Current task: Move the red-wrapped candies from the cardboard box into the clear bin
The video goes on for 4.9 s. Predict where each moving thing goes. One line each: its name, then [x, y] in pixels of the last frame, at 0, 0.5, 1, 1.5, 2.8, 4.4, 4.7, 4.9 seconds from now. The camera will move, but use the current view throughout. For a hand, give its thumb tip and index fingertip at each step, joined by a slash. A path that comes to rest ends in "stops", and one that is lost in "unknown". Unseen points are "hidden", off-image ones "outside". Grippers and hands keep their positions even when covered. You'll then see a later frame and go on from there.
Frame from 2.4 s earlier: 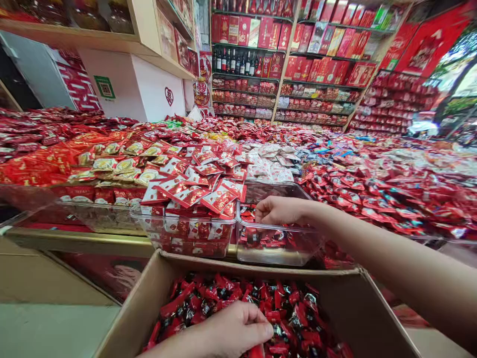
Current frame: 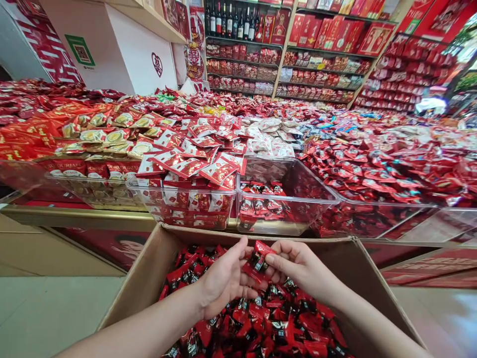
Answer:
red and black wrapped candy: [259, 257] [258, 257] [265, 268] [255, 185] hidden hidden hidden hidden
left hand: [248, 242]/[266, 258] [266, 267]/[265, 237] [269, 283]/[261, 228] [265, 290]/[273, 277] [264, 308]/[273, 301] unknown
right hand: [269, 256]/[269, 265] [276, 271]/[272, 256] [281, 277]/[272, 274] [263, 200]/[267, 195] [253, 217]/[246, 210] [257, 312]/[251, 316] [264, 292]/[256, 277] [267, 288]/[261, 262]

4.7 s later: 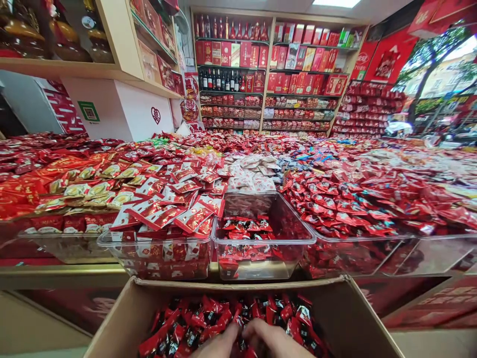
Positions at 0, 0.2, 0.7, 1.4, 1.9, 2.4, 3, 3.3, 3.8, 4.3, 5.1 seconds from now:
red and black wrapped candy: hidden [247, 345] [257, 330] [264, 341] [259, 326] [259, 328] [244, 236] hidden hidden hidden hidden
red and black wrapped candy: hidden hidden hidden hidden hidden hidden hidden hidden [236, 351] [238, 335] [238, 325]
right hand: outside/[244, 345] outside/[247, 325] [264, 323]/[270, 318] [275, 333]/[273, 328] [266, 327]/[263, 324] [274, 322]/[267, 315] [251, 261]/[248, 255] [260, 271]/[251, 264] [246, 266]/[248, 264] [255, 268]/[249, 261] [255, 262]/[250, 253]

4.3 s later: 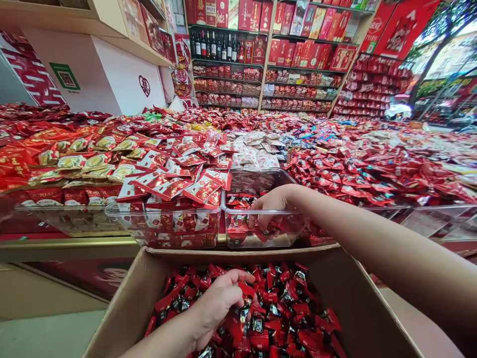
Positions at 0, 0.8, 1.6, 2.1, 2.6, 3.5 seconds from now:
red and black wrapped candy: [246, 290] [245, 282] [251, 282] [252, 287] [258, 291] [255, 180]
left hand: [242, 303]/[254, 280] [255, 293]/[248, 279] [250, 292]/[252, 272] [254, 292]/[253, 277] [259, 297]/[258, 284] [245, 186]/[246, 178]

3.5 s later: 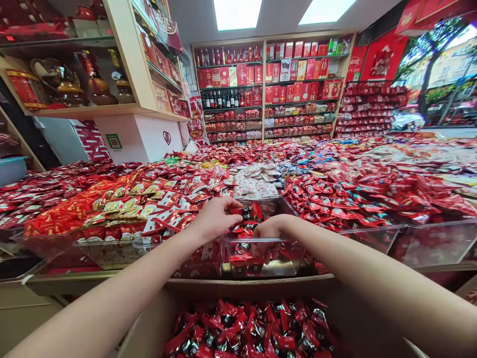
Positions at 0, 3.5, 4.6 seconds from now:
right hand: [255, 259]/[255, 261] [270, 227]/[261, 227] [307, 350]/[296, 345]

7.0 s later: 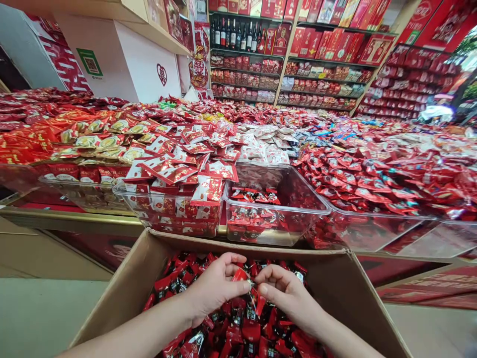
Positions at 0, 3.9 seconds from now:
left hand: [250, 287]/[247, 264] [225, 286]/[235, 280]
right hand: [262, 292]/[255, 284] [249, 323]/[243, 302]

